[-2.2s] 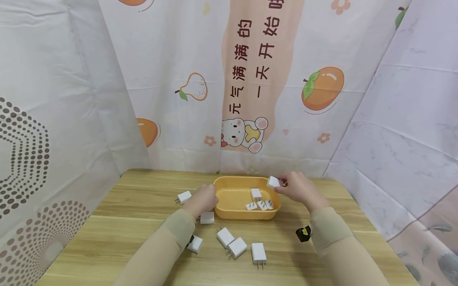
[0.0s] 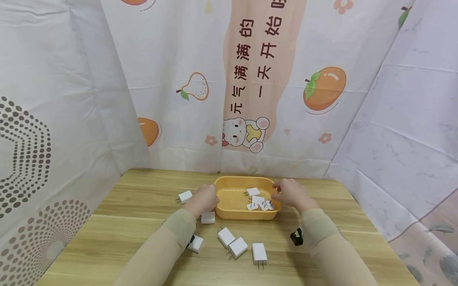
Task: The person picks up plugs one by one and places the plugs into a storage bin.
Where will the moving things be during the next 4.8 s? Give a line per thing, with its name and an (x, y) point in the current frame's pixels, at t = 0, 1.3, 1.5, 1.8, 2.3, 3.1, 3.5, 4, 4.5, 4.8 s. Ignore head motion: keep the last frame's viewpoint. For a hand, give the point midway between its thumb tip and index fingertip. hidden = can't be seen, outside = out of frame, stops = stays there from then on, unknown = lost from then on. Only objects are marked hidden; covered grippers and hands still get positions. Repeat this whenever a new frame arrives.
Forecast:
right hand: (278, 193) (279, 192) (279, 193) (278, 195) (277, 202) (275, 214) (271, 223) (270, 235) (268, 248) (269, 257)

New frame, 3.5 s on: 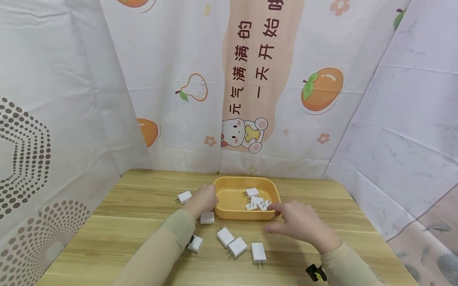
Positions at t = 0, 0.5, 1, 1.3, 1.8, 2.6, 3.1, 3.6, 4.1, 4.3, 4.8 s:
white plug adapter: (258, 253) (258, 253) (258, 253) (258, 253) (256, 251) (255, 247) (255, 247) (255, 246) (256, 247) (256, 244) (259, 235)
right hand: (269, 222) (269, 235) (266, 248) (268, 256) (265, 261) (267, 259) (268, 259) (268, 259) (268, 259) (267, 256) (271, 244)

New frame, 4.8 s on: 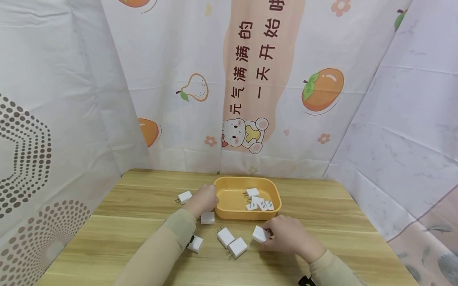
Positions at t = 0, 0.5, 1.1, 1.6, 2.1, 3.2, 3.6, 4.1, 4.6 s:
white plug adapter: (260, 235) (267, 219) (271, 215) (274, 208) (276, 197) (271, 187) (270, 191) (269, 195) (265, 196)
right hand: (271, 244) (275, 228) (280, 223) (280, 215) (281, 204) (279, 195) stops

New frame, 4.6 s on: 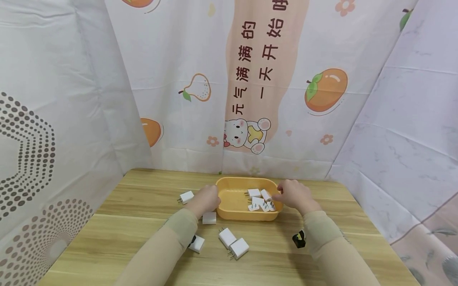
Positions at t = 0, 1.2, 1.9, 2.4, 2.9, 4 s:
right hand: (281, 197) (279, 193) (270, 200) (266, 207) (260, 214) (250, 239)

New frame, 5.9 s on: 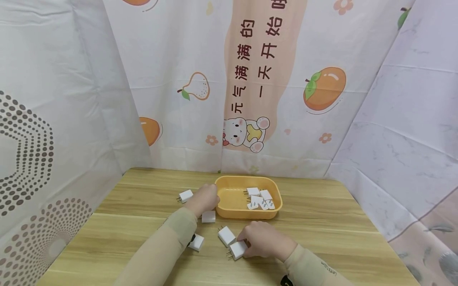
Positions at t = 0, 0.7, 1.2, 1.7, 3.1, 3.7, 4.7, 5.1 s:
white plug adapter: (238, 249) (238, 249) (239, 245) (245, 231) (255, 217) (259, 201) (261, 188) (261, 188)
right hand: (249, 254) (248, 255) (249, 250) (253, 234) (263, 219) (266, 203) (267, 192) (266, 193)

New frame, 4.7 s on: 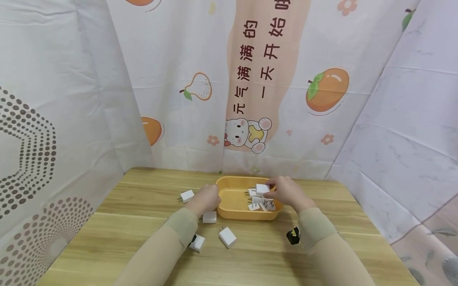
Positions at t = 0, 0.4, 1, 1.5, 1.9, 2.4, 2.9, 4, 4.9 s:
left hand: (220, 200) (221, 200) (220, 199) (221, 200) (220, 200) (221, 201) (225, 189) (222, 193) (210, 199)
right hand: (268, 193) (268, 194) (268, 196) (268, 194) (268, 194) (268, 191) (272, 185) (287, 193) (285, 200)

